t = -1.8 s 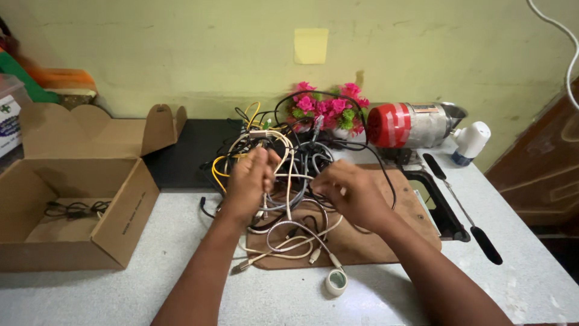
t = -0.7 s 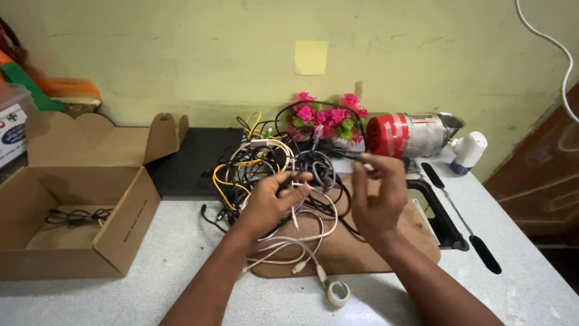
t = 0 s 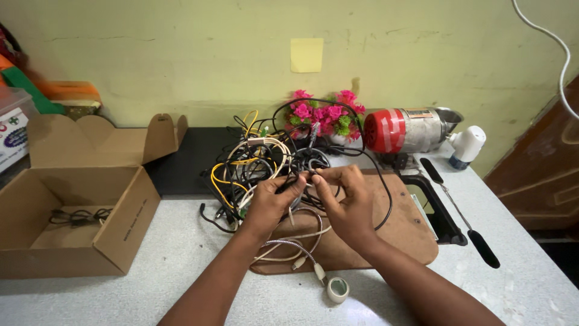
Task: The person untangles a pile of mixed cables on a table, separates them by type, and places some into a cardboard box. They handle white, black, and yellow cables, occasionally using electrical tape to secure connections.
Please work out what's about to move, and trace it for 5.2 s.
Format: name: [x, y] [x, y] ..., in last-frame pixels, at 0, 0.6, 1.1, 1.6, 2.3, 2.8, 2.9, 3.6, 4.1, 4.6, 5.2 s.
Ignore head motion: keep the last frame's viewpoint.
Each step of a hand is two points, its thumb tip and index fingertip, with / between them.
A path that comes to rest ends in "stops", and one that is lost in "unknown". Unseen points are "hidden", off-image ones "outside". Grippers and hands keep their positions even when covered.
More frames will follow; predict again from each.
folded black USB cable: [291, 183] [291, 191] [286, 189] [295, 192] [299, 191] [302, 186] [303, 186] [296, 185] [307, 192] [313, 196] [316, 217]
left hand: [304, 179]/[313, 179] [279, 167]/[278, 185] [279, 165]/[277, 183] [293, 180]/[296, 189] [292, 175]/[300, 187] [306, 180]/[314, 179] [306, 180]/[315, 176] [288, 176]/[302, 179] [308, 190]/[320, 189] [317, 208]/[315, 220] [323, 247]/[325, 229]
right hand: [317, 180]/[320, 175] [315, 182]/[312, 186] [314, 188]/[304, 173] [301, 218]/[303, 167] [311, 187]/[307, 193] [316, 184]/[316, 180] [311, 187]/[311, 184] [312, 186]/[308, 178] [313, 191]/[327, 182] [324, 200]/[313, 181] [320, 230]/[311, 218]

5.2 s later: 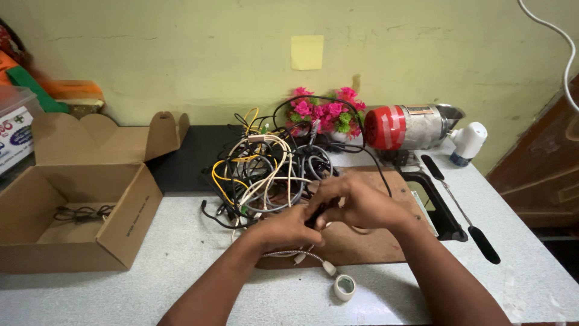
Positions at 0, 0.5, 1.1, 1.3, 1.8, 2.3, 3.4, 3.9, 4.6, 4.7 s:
folded black USB cable: [315, 214] [318, 197] [316, 196] [314, 196] [308, 192] [323, 196] [306, 178] [291, 170] [303, 191] [301, 187]
left hand: [322, 243]/[325, 225] [319, 200]/[317, 192] [313, 198]/[310, 197] [311, 196]/[310, 195] [306, 189]/[309, 193] [314, 201]/[320, 201] [299, 180]/[311, 178] [281, 173]/[300, 161] [297, 188]/[304, 189] [294, 184]/[302, 185]
right hand: [319, 226]/[310, 214] [321, 188]/[322, 187] [316, 192]/[319, 191] [315, 191]/[315, 188] [352, 155]/[353, 152] [405, 152]/[412, 147] [374, 144]/[377, 143] [322, 217]/[320, 194] [328, 199]/[338, 193] [332, 190]/[340, 188]

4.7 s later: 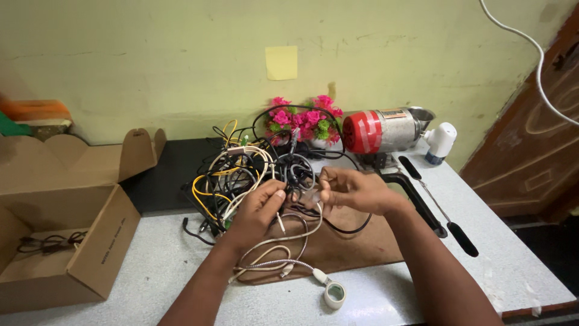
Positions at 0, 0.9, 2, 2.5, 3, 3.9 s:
folded black USB cable: [289, 196] [291, 186] [322, 216] [320, 214] [317, 213] [351, 172]
left hand: [283, 193]/[290, 194] [283, 190]/[290, 190] [315, 223]/[318, 226] [312, 220]/[316, 222] [310, 219]/[313, 221] [342, 175]/[347, 180]
right hand: [320, 197]/[328, 195] [326, 182]/[333, 185] [408, 125]/[408, 103] [395, 155]/[382, 122] [377, 158]/[379, 147] [387, 150]/[385, 140]

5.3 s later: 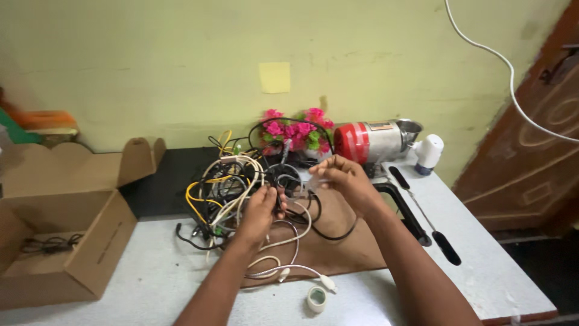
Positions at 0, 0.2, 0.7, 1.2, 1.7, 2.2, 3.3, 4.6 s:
folded black USB cable: [277, 199] [278, 200] [274, 193] [273, 190] [275, 187] [277, 188] [279, 189] [280, 192]
strip of clear tape: [312, 182] [301, 190] [290, 192] [286, 192] stops
left hand: [273, 188]/[283, 193] [273, 191]/[282, 194] [272, 190]/[280, 187] [270, 189]/[270, 180] [272, 190]/[275, 187] [275, 190]/[276, 186] [274, 190]/[280, 181] [276, 190]/[275, 187]
right hand: [324, 170]/[321, 170] [314, 180]/[312, 175] [310, 182]/[307, 180] [297, 191]/[295, 184] [295, 192]/[292, 184] [298, 192]/[292, 184] stops

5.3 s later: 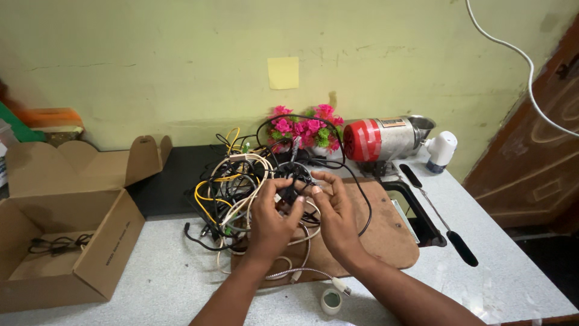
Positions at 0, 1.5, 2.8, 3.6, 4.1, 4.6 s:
folded black USB cable: [291, 193] [279, 197] [282, 208] [279, 204] [297, 211] [306, 216]
strip of clear tape: [306, 190] [286, 194] hidden hidden hidden hidden
left hand: [301, 198]/[289, 183] [284, 195]/[283, 190] [285, 198]/[291, 201] [290, 207]/[289, 200] [290, 216]/[297, 206] [296, 213]/[300, 204]
right hand: [316, 189]/[313, 174] [298, 219]/[294, 210] [303, 200]/[306, 186] [299, 213]/[294, 205] [311, 211]/[310, 210] [310, 201]/[304, 200]

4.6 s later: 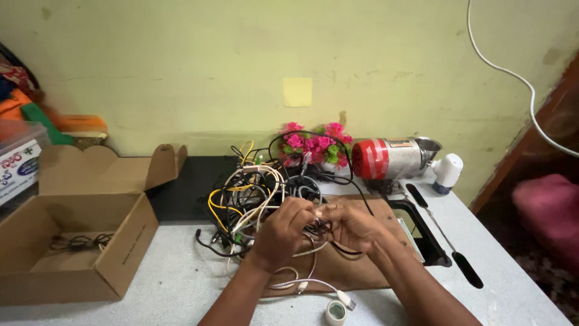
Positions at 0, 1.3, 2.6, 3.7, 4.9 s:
folded black USB cable: [316, 226] [252, 190] [108, 243] hidden hidden
white braided USB cable: [313, 280] [313, 280] [275, 284] [306, 281] [293, 279]
left hand: [307, 223]/[312, 214] [247, 184]/[255, 169] [97, 255]/[115, 245] [287, 200]/[277, 179] [255, 243]/[269, 239]
right hand: [320, 213]/[314, 212] [301, 232]/[298, 228] [284, 263]/[280, 257] [320, 210]/[322, 204] [307, 218]/[306, 204]

